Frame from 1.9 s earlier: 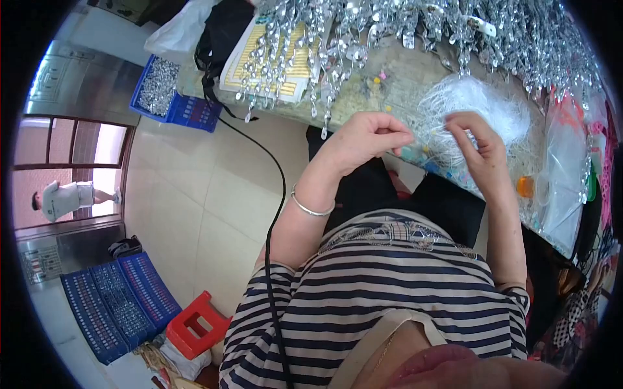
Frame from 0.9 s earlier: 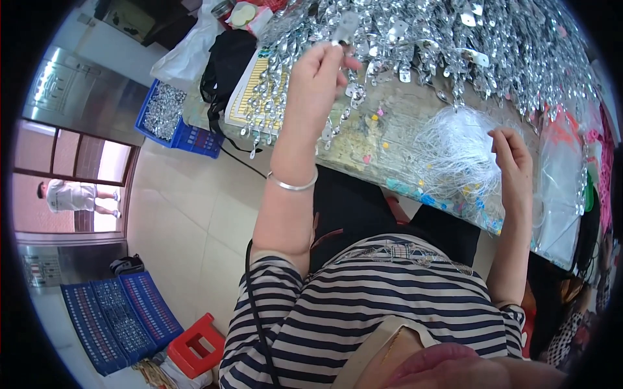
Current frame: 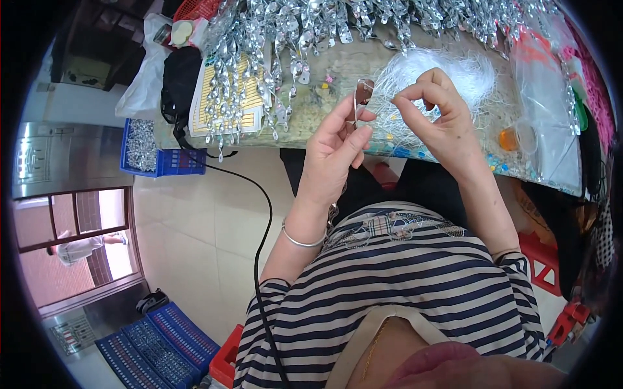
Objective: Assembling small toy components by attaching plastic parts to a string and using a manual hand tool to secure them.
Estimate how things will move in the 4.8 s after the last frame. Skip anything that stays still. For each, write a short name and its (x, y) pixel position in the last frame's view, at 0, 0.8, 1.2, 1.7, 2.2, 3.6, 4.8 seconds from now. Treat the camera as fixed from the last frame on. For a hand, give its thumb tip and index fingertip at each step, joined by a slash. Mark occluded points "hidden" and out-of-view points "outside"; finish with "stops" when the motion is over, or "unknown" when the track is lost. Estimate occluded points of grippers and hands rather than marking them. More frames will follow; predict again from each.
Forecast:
silver twisted icicle ornament: (358, 105) (354, 109) (356, 111) (370, 121) (369, 147) (355, 177) (301, 207)
thin white string: (386, 100) (379, 110) (377, 106) (380, 106) (382, 120) (394, 149) (384, 150)
left hand: (366, 130)/(357, 93) (361, 134)/(353, 99) (362, 137)/(355, 102) (374, 153)/(370, 107) (372, 163)/(376, 126) (357, 164)/(362, 160) (381, 162)/(388, 160)
right hand: (401, 106)/(403, 102) (399, 119)/(401, 116) (398, 116)/(400, 113) (393, 115)/(395, 108) (387, 116)/(387, 112) (445, 123)/(435, 127) (387, 144)/(382, 143)

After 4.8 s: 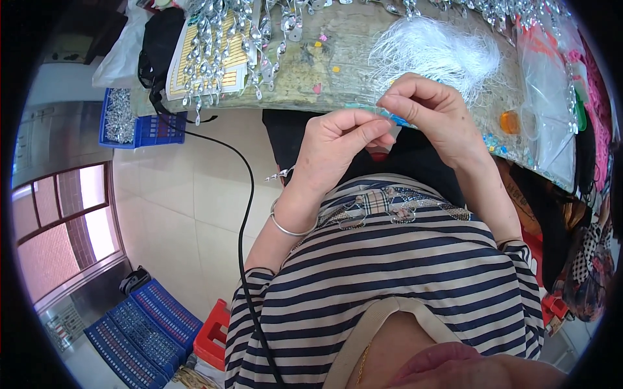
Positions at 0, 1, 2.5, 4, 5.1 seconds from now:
left hand: (381, 126)/(388, 125) (374, 108)/(382, 106) (379, 117)/(383, 113) (377, 122)/(377, 115) (371, 122)/(373, 123)
right hand: (390, 106)/(383, 105) (389, 105)/(382, 103) (400, 106)/(393, 104) (409, 105)/(406, 112) (381, 107)/(383, 109)

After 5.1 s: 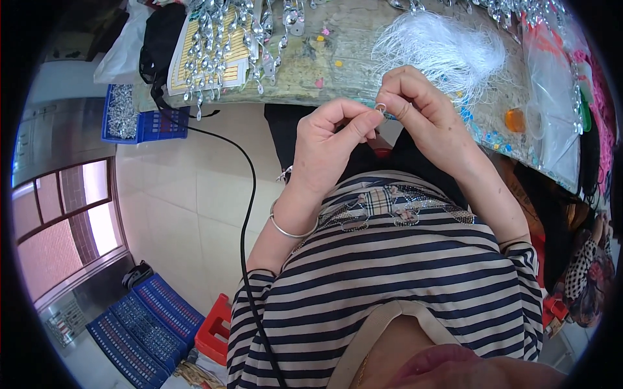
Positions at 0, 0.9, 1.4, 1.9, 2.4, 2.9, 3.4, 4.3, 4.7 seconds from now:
silver twisted icicle ornament: (287, 172) (288, 173) (290, 172) (285, 176) (283, 177) (306, 162) (324, 152) hidden hidden
thin white string: (382, 109) (375, 112) (377, 111) (377, 109) (379, 115) (381, 111) (374, 46) hidden hidden
left hand: (374, 118)/(376, 118) (372, 122)/(375, 118) (373, 121)/(373, 117) (371, 119)/(373, 110) (375, 126)/(380, 120) (355, 134)/(360, 127) (326, 160)/(336, 141) (238, 19)/(225, 16) (246, 13)/(245, 18)
right hand: (385, 103)/(387, 104) (392, 115)/(386, 107) (391, 113)/(393, 108) (393, 113)/(382, 101) (386, 106)/(378, 107) (446, 42)/(445, 50) outside (380, 69)/(372, 66) (383, 88)/(374, 88)

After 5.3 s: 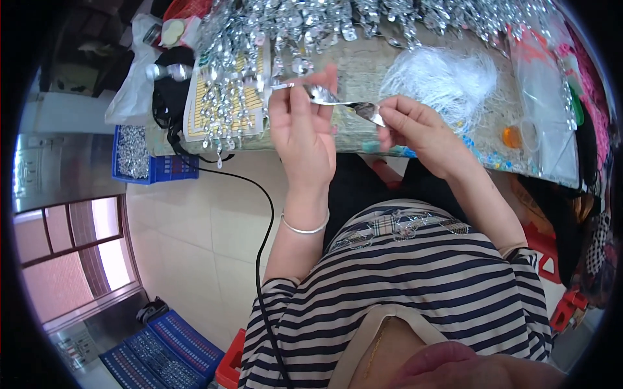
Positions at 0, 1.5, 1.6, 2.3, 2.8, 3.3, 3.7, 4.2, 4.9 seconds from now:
silver twisted icicle ornament: (292, 88) (346, 181) (344, 181) (346, 181) (334, 177) (336, 182) (345, 185) (361, 181) (354, 205)
thin white string: hidden (413, 116) (416, 100) (392, 93) (382, 85) (376, 101) (384, 104) (400, 87) (393, 87)
left hand: (296, 89)/(305, 80) (349, 139)/(358, 134) (348, 135)/(358, 129) (375, 90)/(379, 95) (346, 87)/(349, 97) (354, 94)/(354, 102) (374, 99)/(376, 104) (380, 105)/(378, 80) (388, 115)/(383, 91)
right hand: (390, 106)/(374, 110) (415, 109)/(415, 109) (419, 96)/(417, 97) (403, 95)/(402, 100) (420, 72)/(415, 76) (413, 73)/(408, 58) (398, 107)/(390, 99) (415, 94)/(413, 92) (411, 100)/(410, 97)

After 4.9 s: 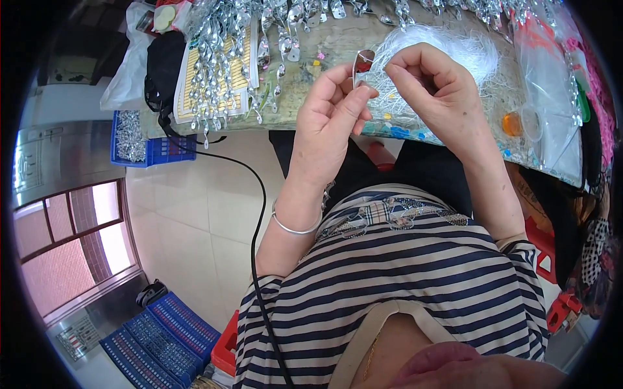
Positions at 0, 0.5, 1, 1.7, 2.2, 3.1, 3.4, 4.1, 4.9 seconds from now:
silver twisted icicle ornament: (329, 187) (300, 192) (277, 197) (328, 149) (278, 190) (281, 187) stops
thin white string: (373, 61) (378, 77) (370, 98) (356, 128) (375, 118) (373, 103) (371, 118) stops
left hand: (366, 91)/(364, 66) (370, 115)/(370, 80) (358, 137)/(361, 106) (324, 140)/(329, 135) (352, 130)/(358, 126) (353, 123)/(359, 118) (360, 129)/(367, 124) (372, 139)/(378, 135) (366, 134)/(371, 127)
right hand: (393, 75)/(393, 72) (386, 86)/(385, 78) (376, 96)/(375, 93) (394, 120)/(391, 116) (394, 112)/(394, 112) (393, 93)/(384, 91) (380, 113)/(372, 113) (378, 118)/(374, 120) (381, 124)/(368, 112)

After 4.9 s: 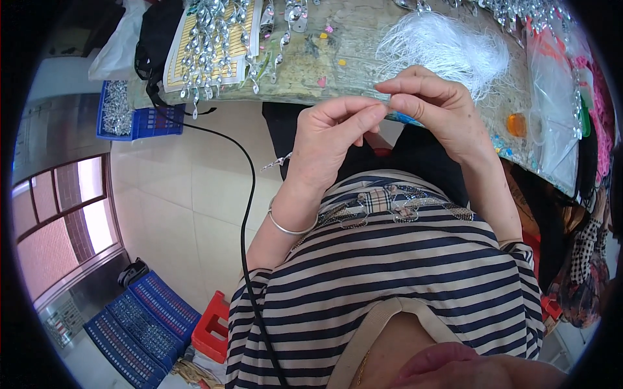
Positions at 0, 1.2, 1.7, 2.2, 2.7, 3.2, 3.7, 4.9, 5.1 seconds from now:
thin white string: (387, 101) (374, 105) (376, 111) (381, 107) (373, 103) (379, 111) (380, 109) (367, 116) (378, 115)
left hand: (379, 112)/(383, 106) (365, 106)/(372, 103) (368, 109)/(373, 106) (377, 118)/(378, 119) (374, 116)/(376, 114) (371, 121)/(371, 115) (371, 116)/(375, 111) (367, 124)/(372, 118) (368, 123)/(373, 120)
right hand: (396, 104)/(382, 90) (387, 119)/(385, 112) (390, 119)/(390, 115) (386, 100)/(382, 104) (396, 113)/(389, 104) (393, 113)/(393, 107) (393, 111)/(389, 109) (375, 119)/(364, 114) (382, 101)/(373, 107)

